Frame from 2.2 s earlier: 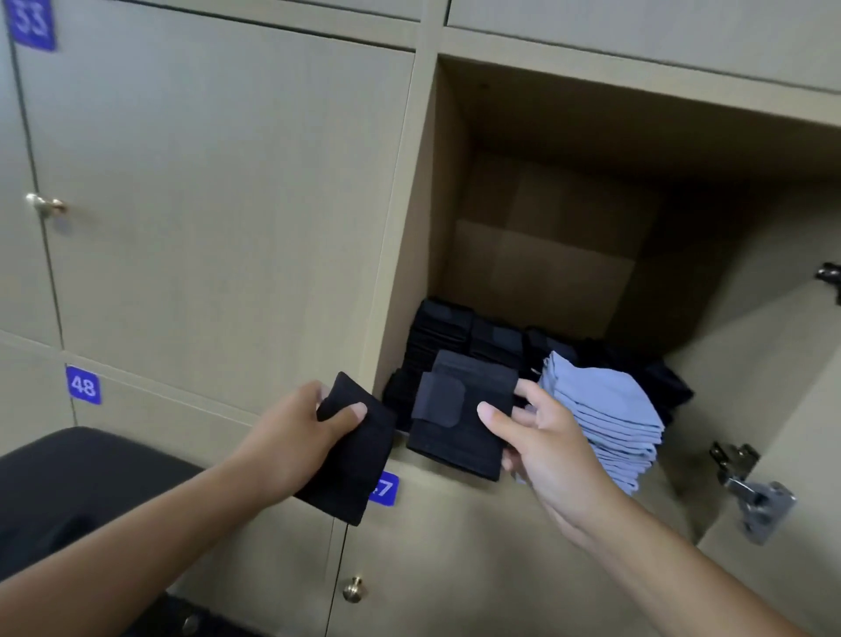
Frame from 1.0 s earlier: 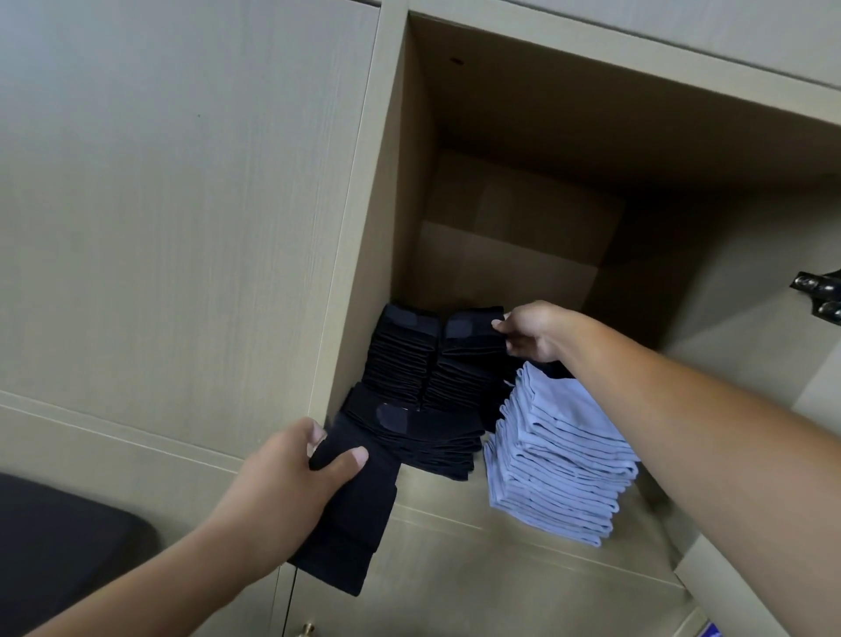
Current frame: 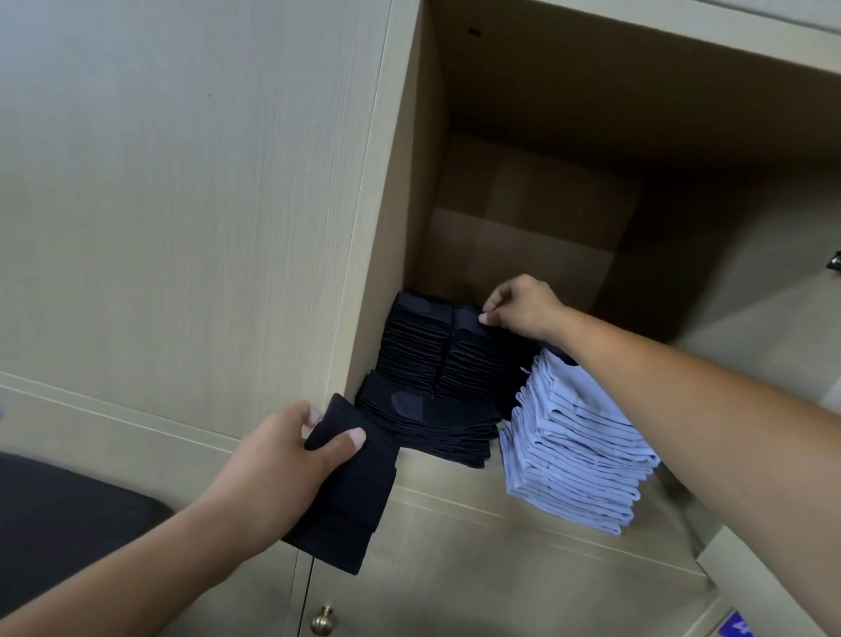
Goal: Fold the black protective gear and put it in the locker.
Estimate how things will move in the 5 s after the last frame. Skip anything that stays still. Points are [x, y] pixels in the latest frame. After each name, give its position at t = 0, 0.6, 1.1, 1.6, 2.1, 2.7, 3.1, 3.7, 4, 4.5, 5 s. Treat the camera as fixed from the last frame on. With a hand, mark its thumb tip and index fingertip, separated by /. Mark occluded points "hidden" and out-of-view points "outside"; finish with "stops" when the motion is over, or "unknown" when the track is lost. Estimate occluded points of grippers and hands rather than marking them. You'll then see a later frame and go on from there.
black wrist wrap with velcro tab: [346, 486] [350, 481] [355, 456] [377, 480] [393, 436] [481, 366] [561, 307] [550, 329] [545, 330] [533, 335] [529, 341]
left hand: [365, 424]/[338, 442] [368, 418]/[344, 438] [342, 428]/[336, 426] [379, 433]/[378, 429] [365, 437]/[355, 424] [409, 453]/[395, 446] [399, 476]/[394, 474] [390, 489]/[399, 482] [387, 492]/[390, 495] [388, 495]/[385, 500] [390, 492]/[382, 492]
right hand: [480, 320]/[487, 315] [462, 334]/[465, 318] [447, 338]/[441, 332] [401, 444]/[392, 410] [427, 425]/[433, 406] [503, 356]/[493, 338] [581, 307]/[571, 289] [570, 330]/[557, 315] [564, 336]/[556, 324] [534, 348]/[531, 335] [528, 350]/[526, 336]

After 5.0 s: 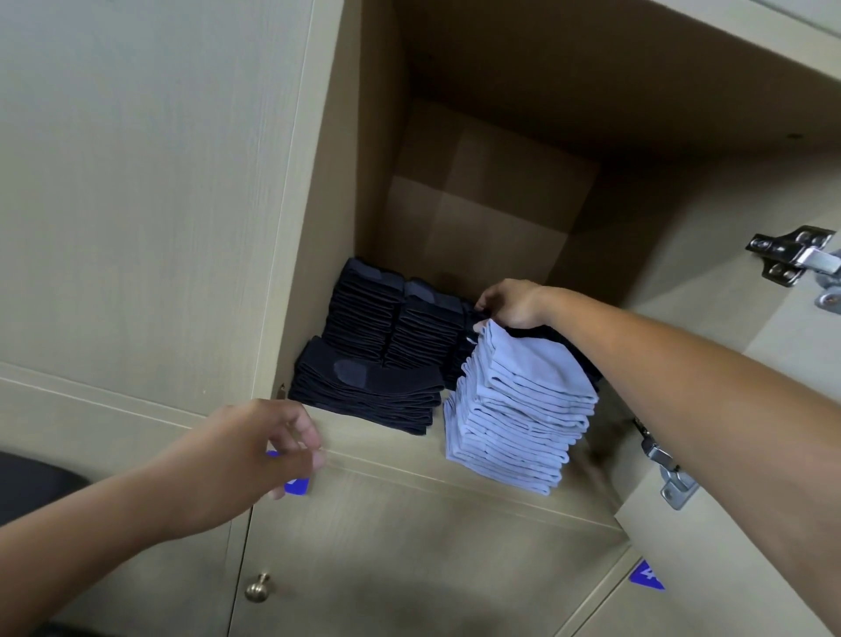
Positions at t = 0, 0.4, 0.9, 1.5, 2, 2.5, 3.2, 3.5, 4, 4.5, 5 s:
black knee sleeve with gray ring: hidden hidden hidden outside outside outside outside [10, 556] [59, 553] [79, 572] [107, 543]
left hand: [324, 456]/[316, 457] [292, 454]/[291, 456] [225, 458]/[212, 461] [14, 468]/outside outside outside outside outside/[78, 435] [54, 428]/[133, 467] [4, 407]/[40, 433] outside
right hand: [476, 322]/[476, 309] [487, 308]/[487, 306] [369, 381]/[368, 378] [213, 531]/[212, 520] [97, 560]/[99, 544] [32, 576]/[38, 557] [53, 463]/[106, 427] [55, 470]/[107, 432] [74, 471]/[125, 442] [185, 591]/[168, 514] [268, 531]/[262, 520]

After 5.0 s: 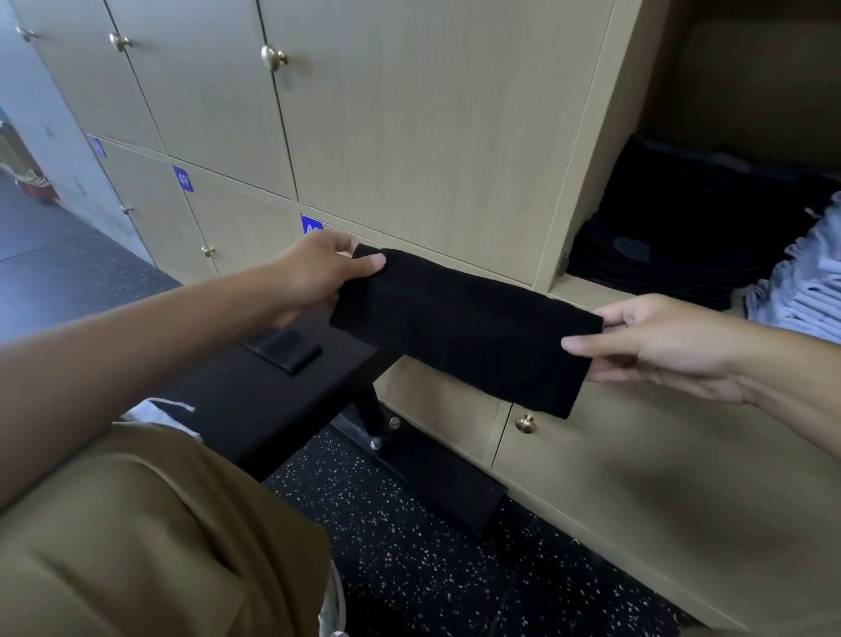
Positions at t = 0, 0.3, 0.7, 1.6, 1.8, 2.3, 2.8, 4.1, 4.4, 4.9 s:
black knee sleeve with gray ring: [465, 328] [500, 307] [533, 327] [634, 275] [711, 249] [818, 208] outside [833, 221] [826, 192] outside
left hand: [388, 259]/[374, 278] [402, 257]/[399, 267] [480, 231]/[457, 236] [603, 147]/[625, 231] [627, 126]/[689, 218] [732, 170]/[741, 176] [779, 200]/[748, 181] [758, 264]/[767, 182] [732, 237]/[743, 184] [727, 245]/[739, 216]
right hand: [564, 350]/[554, 348] [605, 285]/[619, 280] [596, 246]/[599, 253] [644, 198]/[639, 221] [662, 224]/[720, 194] outside outside outside/[838, 196] outside outside

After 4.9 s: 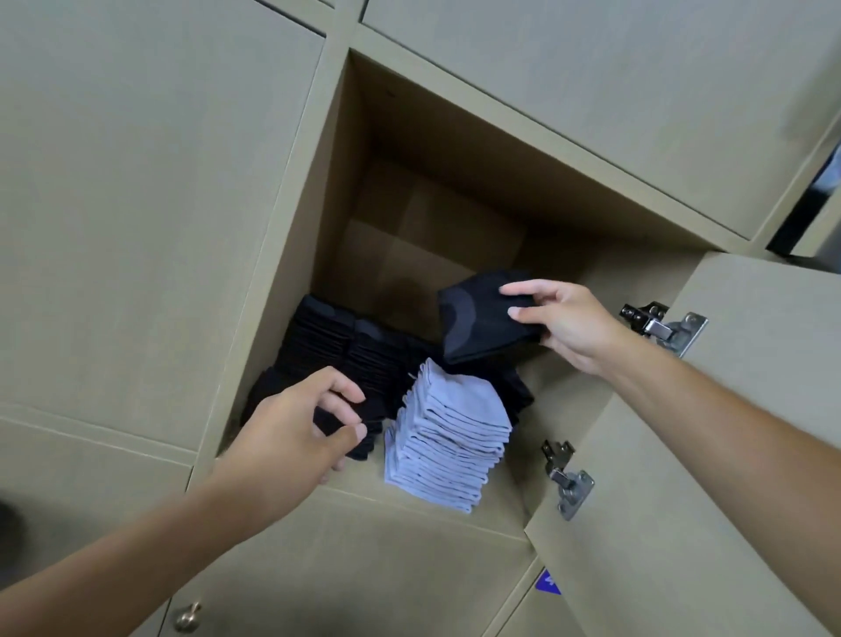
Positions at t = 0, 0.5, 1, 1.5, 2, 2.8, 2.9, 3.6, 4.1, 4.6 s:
black knee sleeve with gray ring: [489, 317] [516, 323] [497, 346] [491, 363] [488, 369] [491, 395] stops
left hand: [358, 422]/[362, 402] [360, 420]/[358, 408] [368, 438]/[367, 426] [365, 446]/[363, 437] [360, 448]/[358, 437] [259, 457]/[258, 450] [244, 455]/[241, 449] outside outside outside
right hand: [509, 316]/[499, 294] [536, 323]/[526, 302] [517, 345]/[508, 330] [517, 352]/[518, 339] [477, 358]/[483, 357] [410, 382]/[399, 376] [386, 405]/[375, 398] [209, 498]/[200, 483] [80, 555]/[75, 522] [95, 564]/[89, 530]

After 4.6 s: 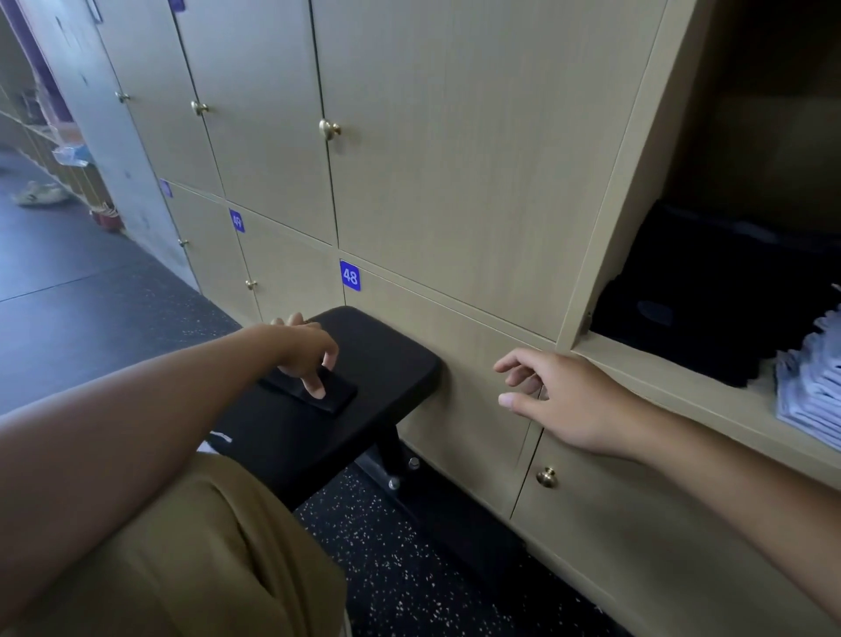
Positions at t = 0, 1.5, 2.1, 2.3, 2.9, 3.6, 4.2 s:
narrow black strap band: [313, 386] [527, 367] [583, 361] [569, 357] [584, 384] [581, 376] [675, 291]
left hand: [324, 393]/[329, 367] [543, 314]/[530, 353] [560, 352]/[549, 371] [555, 342]/[535, 360] [576, 368]/[569, 375] [574, 343]/[562, 353] [529, 367]/[516, 368]
right hand: [500, 397]/[494, 375] [575, 337]/[568, 341] [691, 293]/[633, 316] [650, 338]/[643, 321] [597, 413]/[616, 356] [588, 405]/[600, 369] [695, 329]/[710, 298]

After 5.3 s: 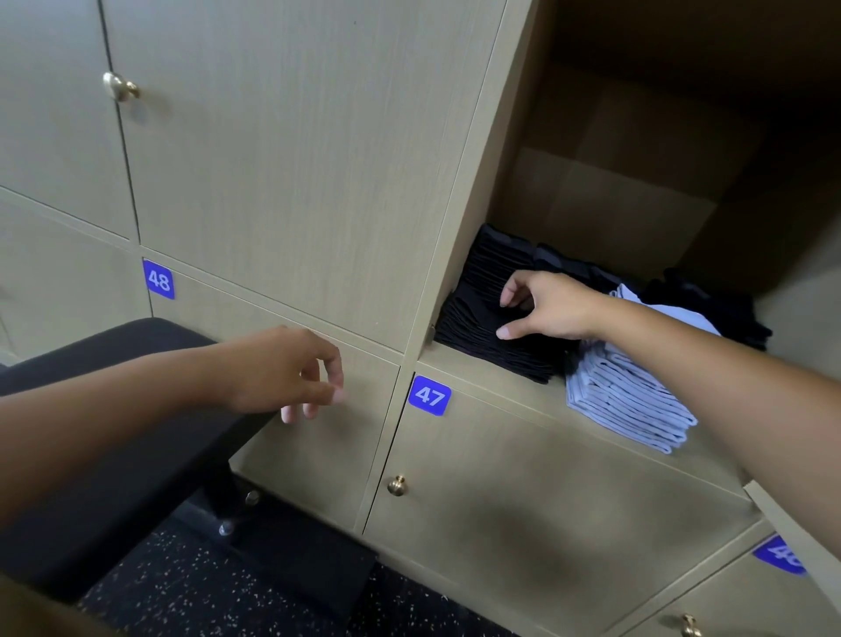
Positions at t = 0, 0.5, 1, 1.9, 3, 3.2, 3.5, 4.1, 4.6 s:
black knee sleeve with gray ring: hidden hidden hidden outside [84, 488] [146, 441] [168, 425] [167, 388] [194, 365]
black wrist wrap: hidden hidden hidden hidden outside outside [19, 489] outside outside
left hand: [346, 395]/[334, 397] [310, 391]/[300, 393] [198, 384]/[184, 389] outside [51, 468]/outside [115, 419]/[75, 414] [130, 386]/[98, 395] outside outside
right hand: [498, 338]/[503, 311] [411, 388]/[415, 373] [254, 406]/[260, 390] outside [138, 433]/[153, 421] [181, 386]/[192, 385] [156, 401]/[218, 398] [204, 342]/[222, 348] [236, 334]/[246, 314]

